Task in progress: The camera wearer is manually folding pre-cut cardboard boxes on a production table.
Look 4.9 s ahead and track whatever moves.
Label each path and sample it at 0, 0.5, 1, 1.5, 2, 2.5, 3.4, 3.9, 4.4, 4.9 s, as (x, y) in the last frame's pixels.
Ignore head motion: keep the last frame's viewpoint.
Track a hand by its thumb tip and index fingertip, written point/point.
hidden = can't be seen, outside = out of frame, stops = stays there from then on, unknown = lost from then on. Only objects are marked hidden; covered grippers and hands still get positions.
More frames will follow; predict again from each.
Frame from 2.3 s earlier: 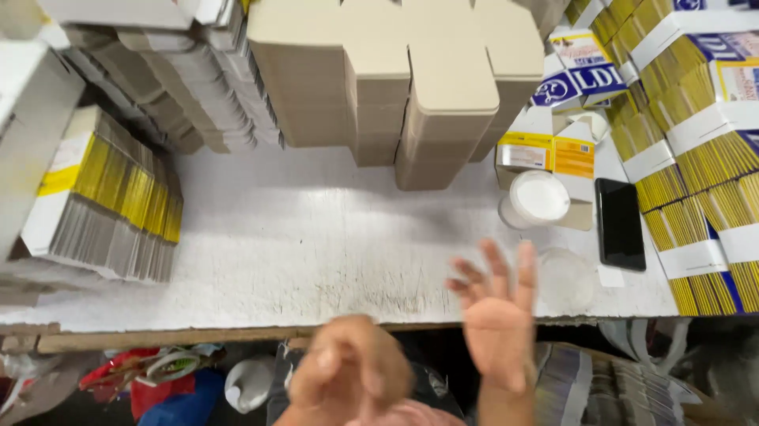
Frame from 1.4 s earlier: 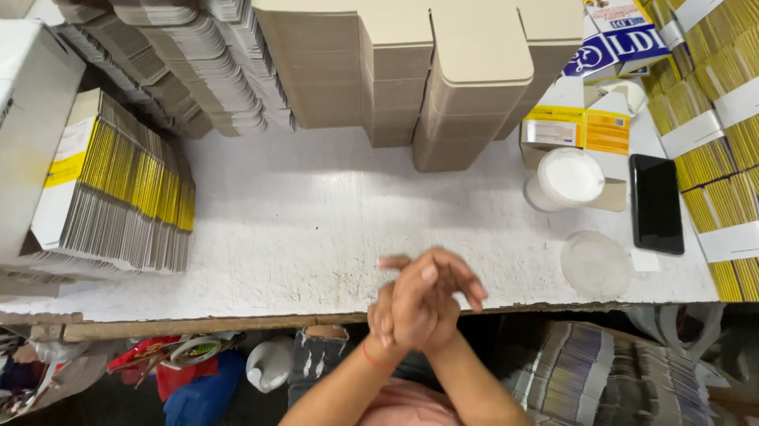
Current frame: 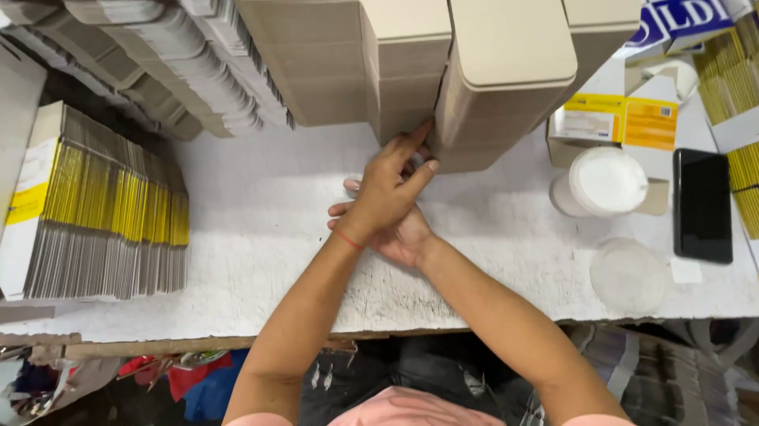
left hand: (434, 168)/(428, 120) (439, 172)/(429, 116) (433, 171)/(426, 129) (432, 171)/(423, 119) (405, 154)/(371, 106) (418, 159)/(368, 100) (410, 159)/(367, 103) (412, 158)/(368, 110) (415, 163)/(368, 104) (397, 88)/(365, 53)
right hand: (389, 171)/(348, 185) (397, 167)/(348, 185) (384, 172)/(346, 187) (383, 173)/(344, 188) (377, 176)/(337, 186) (384, 172)/(339, 185) (378, 176)/(335, 190) (377, 176)/(337, 189) (374, 179)/(337, 188) (379, 205)/(373, 187)

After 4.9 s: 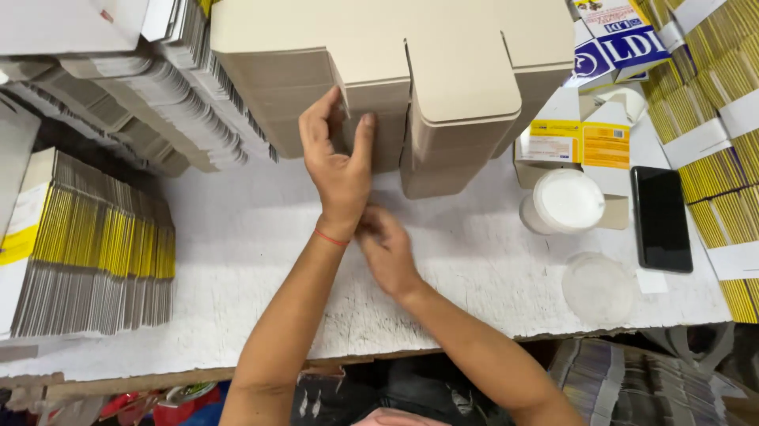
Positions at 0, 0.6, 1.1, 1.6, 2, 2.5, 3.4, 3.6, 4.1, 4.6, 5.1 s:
left hand: (370, 118)/(339, 88) (360, 123)/(344, 98) (368, 131)/(344, 99) (371, 135)/(345, 101) (359, 123)/(340, 99) (365, 115)/(343, 95) (401, 160)/(359, 123) (436, 167)/(398, 114) (437, 133)/(418, 95) (454, 148)/(413, 98) (438, 117)/(428, 86)
right hand: (360, 226)/(354, 209) (531, 115)/(589, 90) (521, 123)/(577, 93) (524, 126)/(577, 92) (512, 127)/(579, 92) (514, 127)/(574, 90) (527, 134)/(590, 111) (520, 146)/(603, 116) (494, 148)/(564, 107) (491, 144)/(568, 103) (490, 134)/(573, 99)

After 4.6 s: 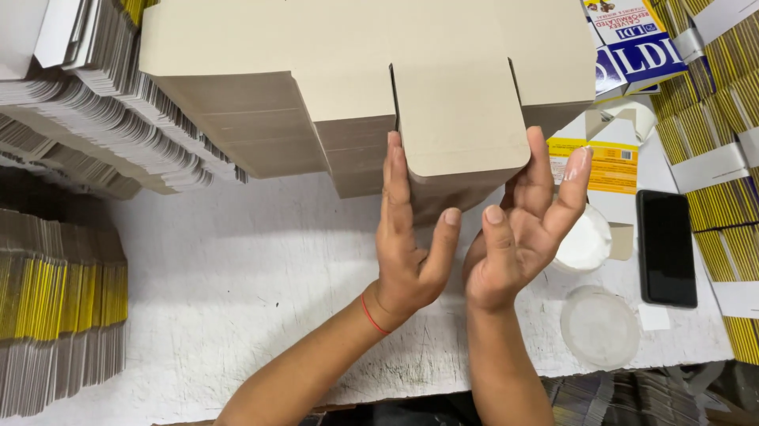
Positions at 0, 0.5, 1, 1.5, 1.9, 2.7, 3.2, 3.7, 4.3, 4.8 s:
die-cut cardboard box blank: (382, 35) (382, 35) (382, 35) (382, 35) (382, 35) (382, 35) (382, 35) (382, 35) (409, 83) (386, 197)
left hand: (447, 208)/(397, 151) (428, 174)/(416, 139) (425, 168)/(410, 145) (417, 167)/(407, 144) (399, 167)/(381, 141) (269, 117)/(179, 111) (275, 118)/(180, 110) (251, 155)/(164, 138) (306, 359)/(322, 381) (307, 369)/(326, 371)
right hand: (491, 206)/(588, 160) (491, 192)/(596, 158) (504, 182)/(585, 153) (512, 165)/(577, 138) (522, 171)/(588, 145) (518, 153)/(591, 129) (511, 156)/(586, 131) (598, 182)/(689, 176) (480, 149)/(490, 116) unknown

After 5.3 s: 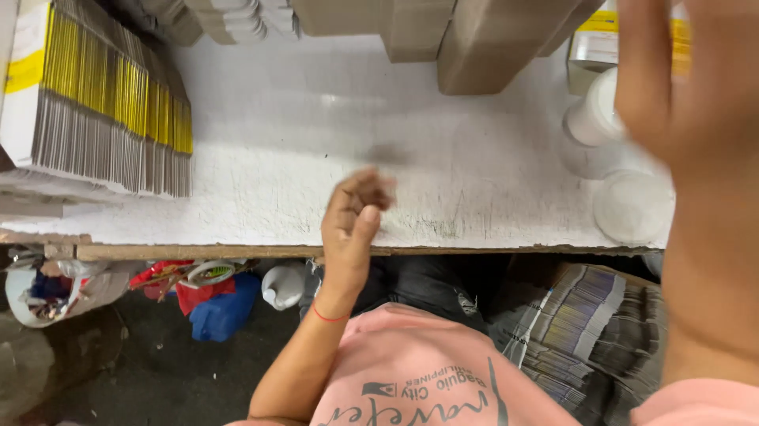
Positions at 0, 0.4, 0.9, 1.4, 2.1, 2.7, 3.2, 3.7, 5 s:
die-cut cardboard box blank: (429, 141) (409, 201) (448, 204) (455, 200) (455, 201) (444, 204) stops
left hand: (377, 202)/(379, 181) (354, 210)/(353, 206) (411, 223)/(398, 173) (421, 227)/(396, 165) (417, 221)/(398, 170) (423, 232)/(411, 183) stops

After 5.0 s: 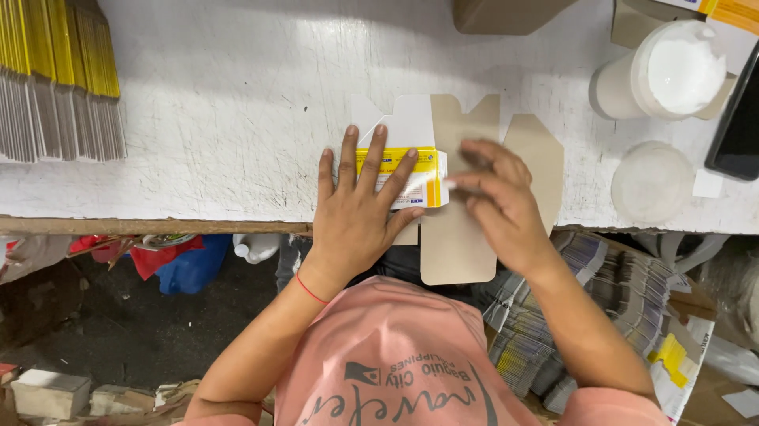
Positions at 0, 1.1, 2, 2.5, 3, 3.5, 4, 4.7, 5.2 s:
die-cut cardboard box blank: (448, 180) (428, 182) (435, 182) (432, 241) hidden hidden hidden hidden hidden
die-cut cardboard box blank: hidden hidden hidden (440, 121) (414, 175) (448, 179) stops
left hand: (421, 210)/(413, 150) (433, 212)/(424, 153) (449, 223)/(448, 163) (445, 218)/(444, 164) (405, 225)/(407, 191) (425, 218)/(401, 139) (424, 212)/(407, 143) stops
right hand: (473, 206)/(451, 182) (458, 203)/(480, 151) unknown

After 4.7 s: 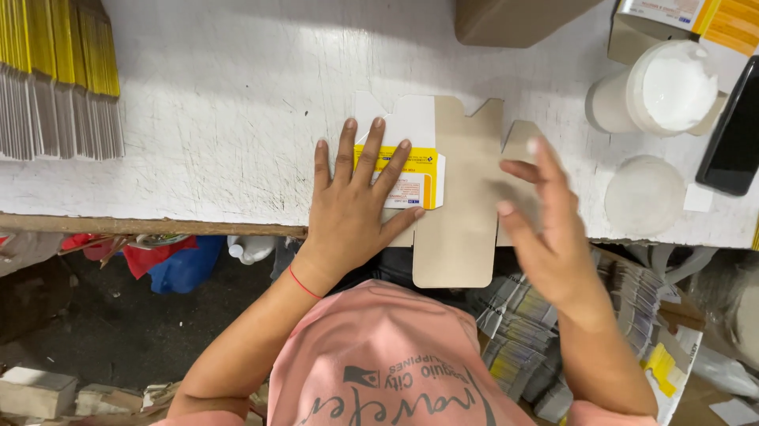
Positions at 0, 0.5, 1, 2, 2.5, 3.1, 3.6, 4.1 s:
die-cut cardboard box blank: (444, 182) (444, 182) (435, 184) (435, 185) (443, 233) hidden hidden hidden
die-cut cardboard box blank: hidden hidden hidden hidden (450, 62) (409, 178) (445, 185) (446, 185)
left hand: (419, 212)/(407, 142) (422, 211)/(407, 142) (416, 208)/(404, 143) (441, 219)/(441, 159) (438, 214)/(433, 160) (410, 225)/(414, 191) (423, 226)/(401, 141) (420, 215)/(402, 142)
right hand: (512, 199)/(552, 135) (557, 194)/(597, 141) (481, 224)/(537, 155) unknown

